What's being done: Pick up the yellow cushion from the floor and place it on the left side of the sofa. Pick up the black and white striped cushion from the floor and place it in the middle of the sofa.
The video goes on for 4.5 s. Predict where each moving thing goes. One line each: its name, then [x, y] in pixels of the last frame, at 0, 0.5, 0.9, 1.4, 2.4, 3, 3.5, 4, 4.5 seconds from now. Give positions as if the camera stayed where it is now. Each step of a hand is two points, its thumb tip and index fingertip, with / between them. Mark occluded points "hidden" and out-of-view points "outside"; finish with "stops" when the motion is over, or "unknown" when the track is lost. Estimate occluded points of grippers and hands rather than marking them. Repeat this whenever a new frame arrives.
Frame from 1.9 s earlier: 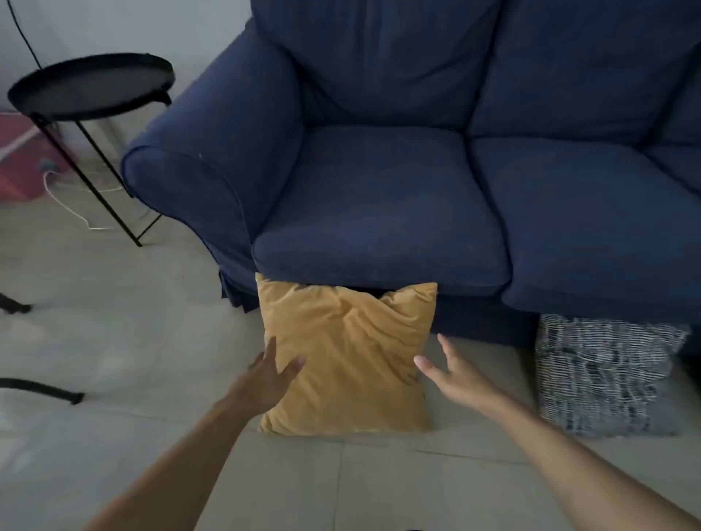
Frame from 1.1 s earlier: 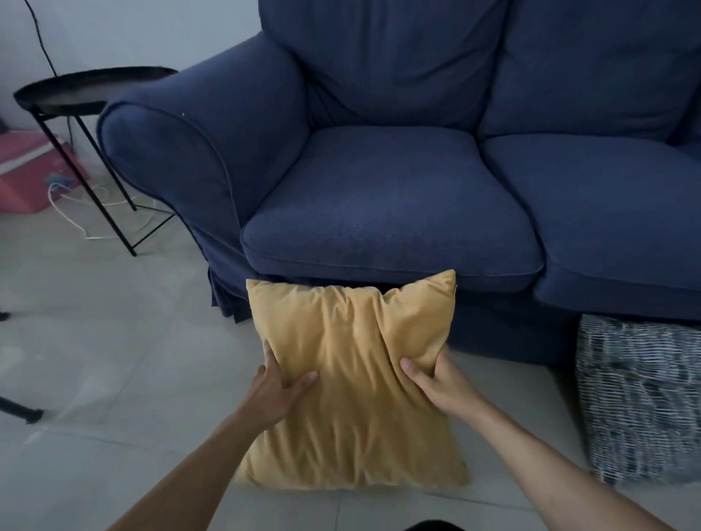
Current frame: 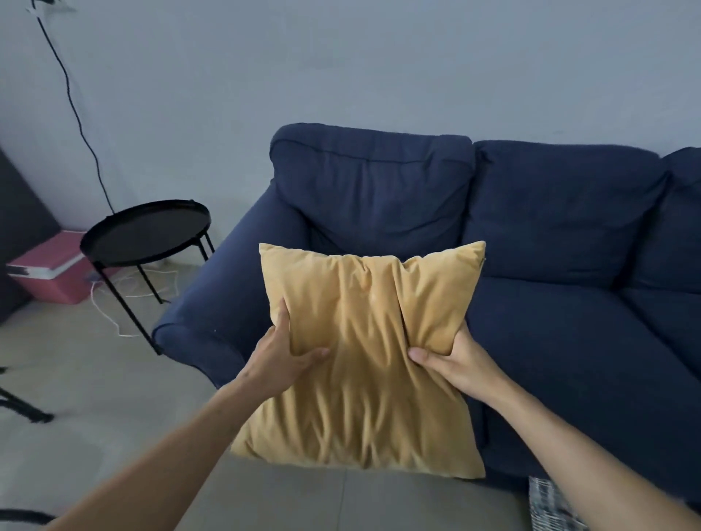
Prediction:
yellow cushion: [365, 359] [381, 258] stops
black and white striped cushion: [553, 508] [553, 508] [553, 508] [553, 508] [553, 508] [553, 508] outside outside outside
left hand: [332, 348]/[280, 292] [354, 238]/[321, 198] [350, 236]/[328, 205] [361, 235]/[339, 208] [649, 437]/[595, 388] outside/[558, 499] outside/[538, 488] outside/[561, 502] outside
right hand: [408, 350]/[437, 306] [417, 241]/[438, 220] [410, 229]/[429, 210] [425, 231]/[452, 216] outside outside outside/[664, 513] outside/[662, 530] outside

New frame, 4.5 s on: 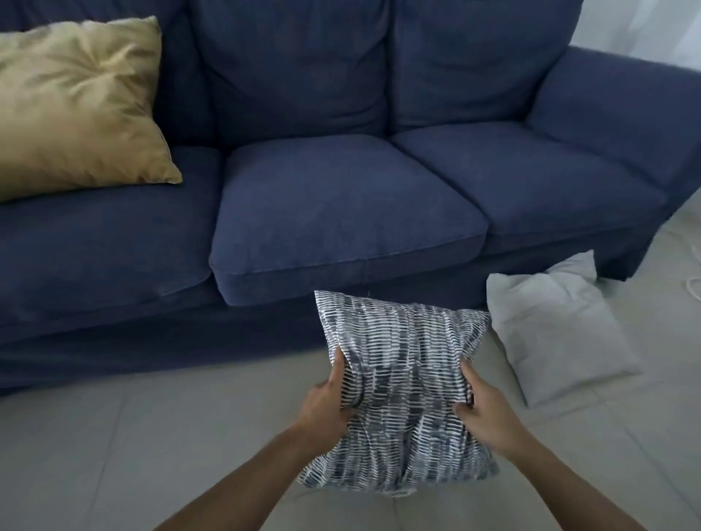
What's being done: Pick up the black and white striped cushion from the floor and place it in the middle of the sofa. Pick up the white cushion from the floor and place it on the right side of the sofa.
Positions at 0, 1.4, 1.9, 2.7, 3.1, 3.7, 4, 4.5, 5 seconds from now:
black and white striped cushion: [401, 392] [327, 111] [303, 135] [295, 133] stops
white cushion: [559, 328] [559, 328] [559, 328] [559, 328] [559, 328] [559, 328] [554, 332] [541, 341] [580, 337]
left hand: [356, 411]/[340, 342] [275, 54]/outside [267, 95]/[240, 55] [364, 74]/[340, 49] [517, 111]/[480, 87] [579, 264]/[543, 252] [563, 313]/[502, 287] [545, 336]/[499, 298] [578, 324]/[549, 278]
right hand: [458, 406]/[462, 359] [381, 44]/[375, 8] [343, 83]/[342, 57] [442, 65]/[447, 57] [624, 106]/[618, 98] [659, 241]/[650, 230] [617, 296]/[614, 275] [600, 323]/[595, 289] [663, 326]/[656, 290]

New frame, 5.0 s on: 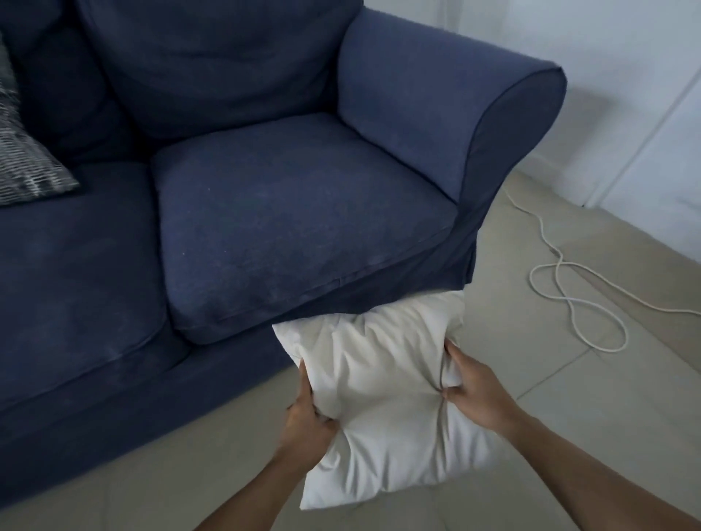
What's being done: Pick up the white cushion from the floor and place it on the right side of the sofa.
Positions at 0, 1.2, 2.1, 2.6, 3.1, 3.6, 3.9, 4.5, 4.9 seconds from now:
white cushion: [381, 400] [268, 120] [255, 140] [246, 120] [257, 142] [257, 142] [260, 145] [266, 152] [263, 144]
left hand: [334, 421]/[307, 355] [166, 48]/outside [193, 84]/[139, 31] [180, 20]/outside [195, 43]/[166, 30] [226, 55]/[207, 44] [172, 78]/[142, 78] [168, 91]/[151, 111] [153, 47]/[170, 84]
right hand: [447, 389]/[446, 336] [320, 32]/outside [284, 72]/[283, 30] [259, 20]/outside [247, 38]/[249, 9] [240, 64]/[238, 33] [277, 59]/[294, 38] [299, 53]/[320, 66] [278, 27]/[287, 49]

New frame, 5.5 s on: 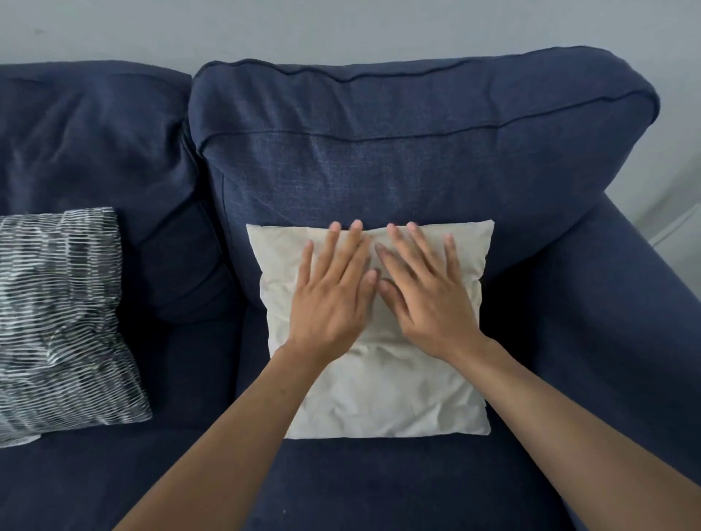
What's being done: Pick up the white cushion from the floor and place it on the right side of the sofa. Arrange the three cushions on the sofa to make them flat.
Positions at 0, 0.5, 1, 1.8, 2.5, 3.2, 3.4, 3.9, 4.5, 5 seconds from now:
black and white striped cushion: [60, 324] [60, 324] [60, 324] [73, 330] [62, 330] [95, 326] [112, 324] [116, 326] [87, 325] [56, 327]
left hand: [367, 271]/[359, 236] [266, 280]/[244, 245] [45, 254]/[21, 208] outside outside outside outside outside outside outside
right hand: [384, 281]/[387, 242] [425, 270]/[430, 244] [132, 245]/[146, 210] outside/[63, 234] outside outside/[3, 315] [54, 349]/[85, 306] [44, 386]/[75, 338] [49, 243]/[96, 249] outside

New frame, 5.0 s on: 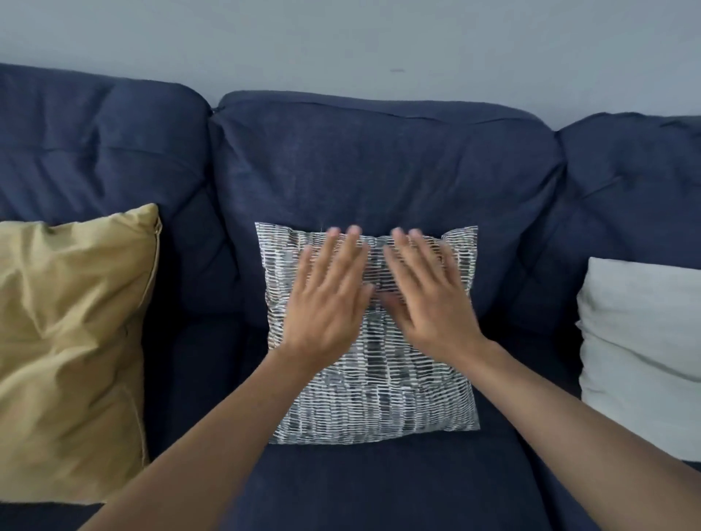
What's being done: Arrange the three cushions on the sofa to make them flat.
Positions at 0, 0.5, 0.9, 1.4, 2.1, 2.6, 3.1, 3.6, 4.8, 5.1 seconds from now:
yellow cushion: [68, 356] [68, 356] [68, 356] [68, 356] [68, 356] [63, 347] [37, 354] [68, 360] [12, 340] [49, 342]
left hand: [367, 283]/[358, 241] [296, 268]/[267, 234] [267, 258]/[244, 221] [137, 279]/[118, 234] outside outside/[6, 240] outside outside outside outside
right hand: [385, 292]/[393, 244] [436, 266]/[466, 236] [409, 272]/[431, 242] [288, 248]/[320, 222] outside/[64, 244] outside/[11, 237] [26, 250]/[85, 219] [42, 315]/[85, 275] outside/[41, 195] outside/[44, 216]

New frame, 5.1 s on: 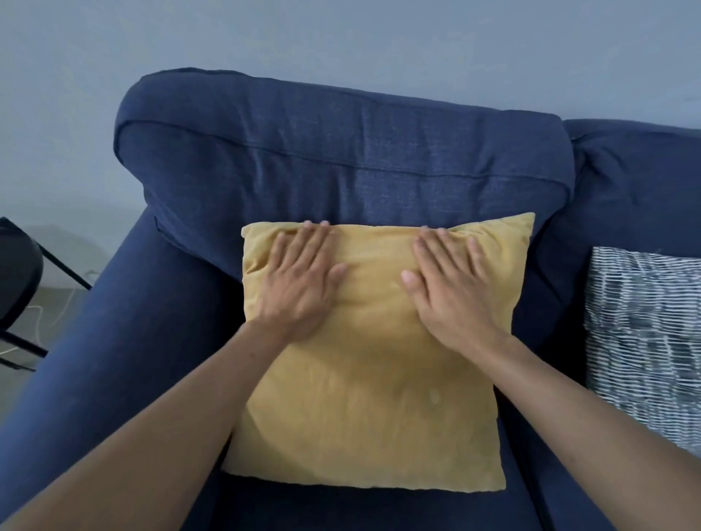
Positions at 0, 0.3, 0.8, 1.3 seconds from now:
left hand: [339, 265]/[329, 233] [301, 278]/[277, 239] [279, 341]/[250, 307] [360, 408]/[321, 360]
right hand: [410, 272]/[422, 238] [433, 302]/[466, 257] [450, 366]/[492, 333] [384, 415]/[421, 368]

